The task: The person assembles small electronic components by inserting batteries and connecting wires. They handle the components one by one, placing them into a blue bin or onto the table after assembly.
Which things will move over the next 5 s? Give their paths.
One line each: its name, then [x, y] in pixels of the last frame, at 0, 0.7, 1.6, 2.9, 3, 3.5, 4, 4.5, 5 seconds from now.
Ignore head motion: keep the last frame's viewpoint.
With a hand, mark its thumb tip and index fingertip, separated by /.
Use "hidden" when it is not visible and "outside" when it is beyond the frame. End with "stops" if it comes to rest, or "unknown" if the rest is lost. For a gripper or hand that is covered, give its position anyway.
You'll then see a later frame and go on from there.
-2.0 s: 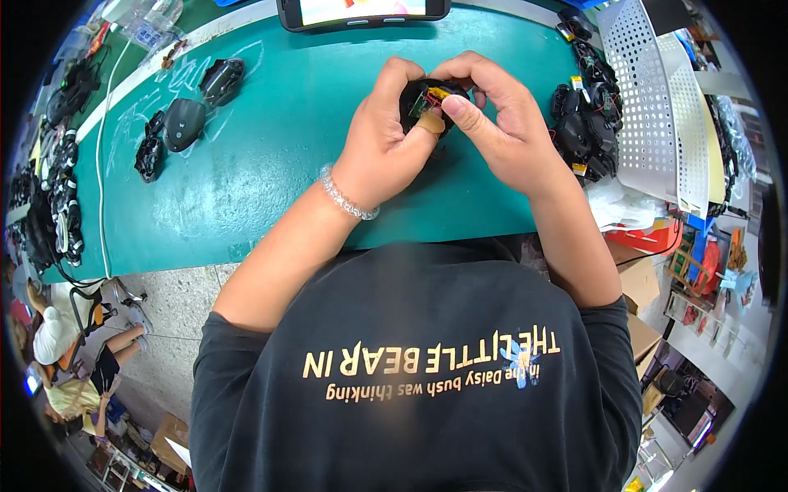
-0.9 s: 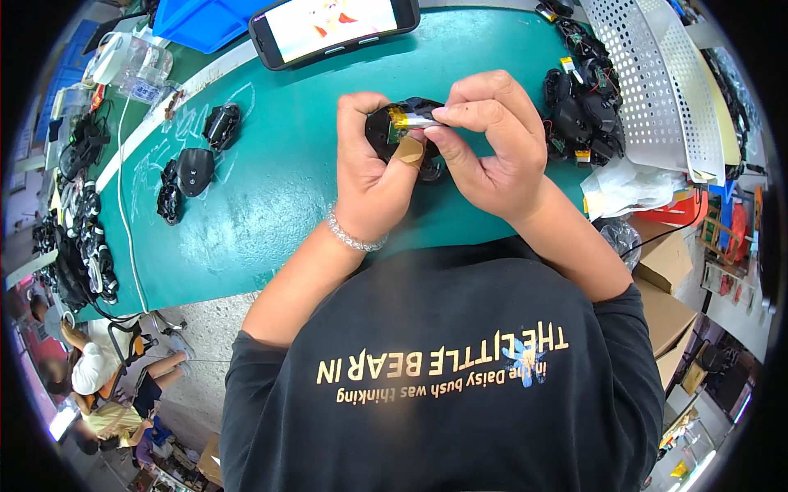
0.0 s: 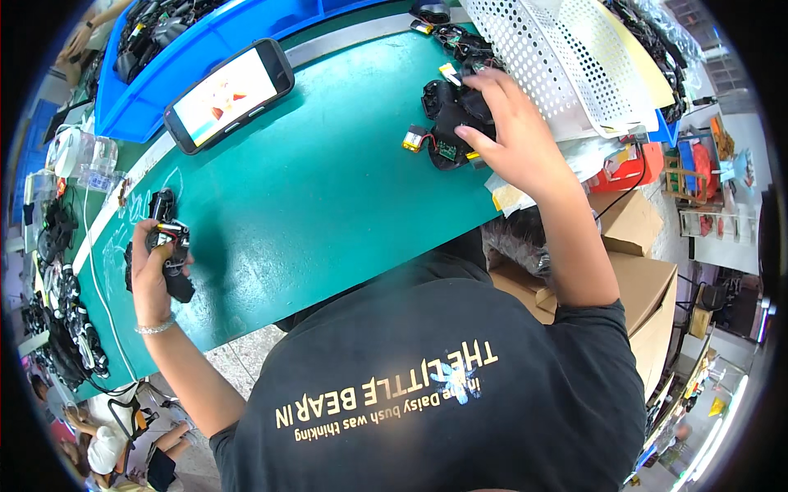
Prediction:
open black mouse assembly with wired battery: [475, 103] [489, 45] [382, 96] [331, 159] [313, 193] [317, 239] [325, 240] [327, 225] [334, 220]
left hand: [166, 240]/[161, 219] [289, 197]/[253, 140] [409, 151]/[388, 108] [267, 197]/[321, 187] [256, 188]/[333, 181] [276, 189]/[311, 208] [310, 206]/[325, 222] [320, 181]/[326, 173] [259, 158]/[276, 156]
right hand: [467, 118]/[474, 84] [500, 29]/[490, 24] [373, 78]/[374, 80] [346, 160]/[305, 138] [338, 196]/[297, 166] [358, 254]/[326, 231] [293, 179]/[293, 176] [392, 108]/[345, 61] [520, 40]/[511, 22]

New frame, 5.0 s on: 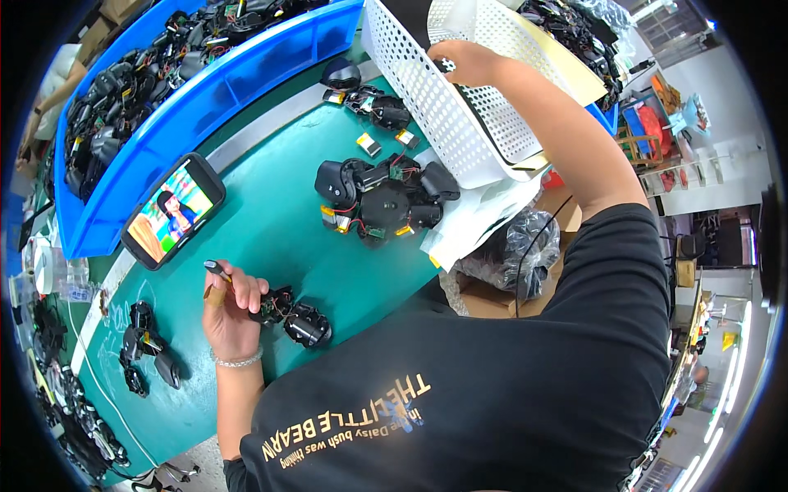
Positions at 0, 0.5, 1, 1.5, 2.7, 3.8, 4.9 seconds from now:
open black mouse assembly with wired battery: [292, 316] [285, 322] [284, 320] [287, 316] [271, 332] stops
black foam tape strip: hidden hidden [477, 20] hidden [239, 285] [227, 285] [247, 295]
left hand: [214, 274]/[228, 268] [223, 266]/[245, 259] [226, 257]/[249, 252] [228, 258]/[238, 251] [242, 296]/[220, 288] [227, 300]/[213, 279] [243, 294]/[248, 288]
right hand: [444, 74]/[432, 56] [450, 63]/[443, 54] [480, 23]/[477, 16] [406, 49]/[382, 41] [236, 290]/[235, 277] [236, 282]/[239, 262] [241, 306]/[248, 287]

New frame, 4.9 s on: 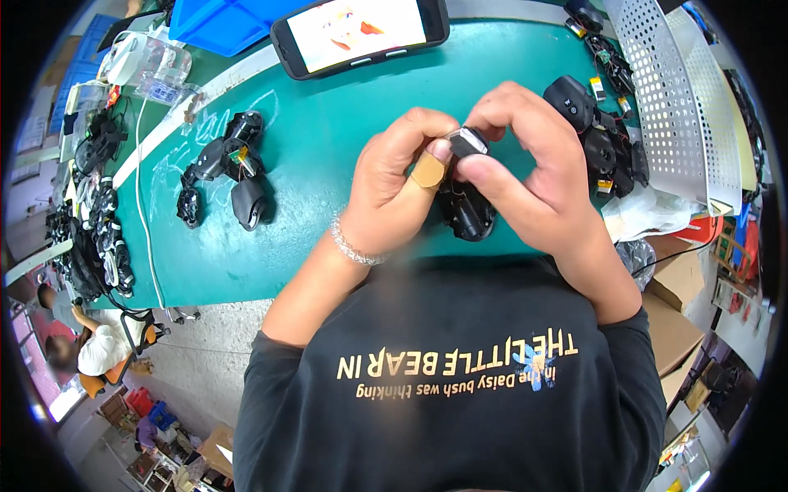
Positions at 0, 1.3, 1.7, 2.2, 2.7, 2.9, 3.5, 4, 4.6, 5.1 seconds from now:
open black mouse assembly with wired battery: [467, 200] [464, 163] [476, 165] [466, 156] [445, 131] [448, 133] [455, 138] [457, 134] [443, 127] [441, 130]
left hand: [448, 144]/[458, 140] [444, 140]/[442, 115] [455, 155]/[450, 124] [454, 146]/[443, 113] [437, 125]/[419, 100] [442, 126]/[424, 102] [445, 131]/[433, 101] [439, 124]/[441, 99] [428, 116]/[432, 95] [453, 133]/[449, 116]
right hand: [464, 152]/[480, 137] [508, 117]/[518, 102] [497, 100]/[493, 100] [463, 111]/[485, 89] [457, 117]/[468, 105] [458, 115]/[466, 103] [458, 119]/[466, 106] [461, 106]/[472, 101] [451, 103]/[459, 95] [448, 112]/[460, 101]

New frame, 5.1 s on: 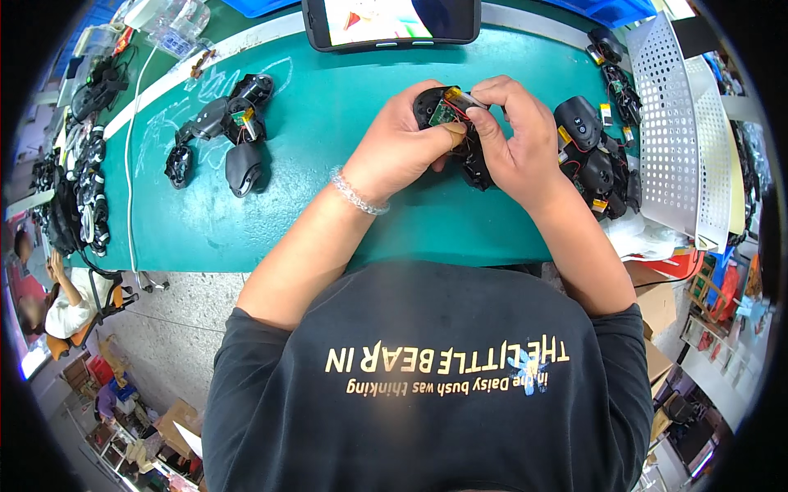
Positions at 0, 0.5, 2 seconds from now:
right hand: [465, 109]/[479, 101] [457, 110]/[469, 104] [481, 141]/[474, 114]

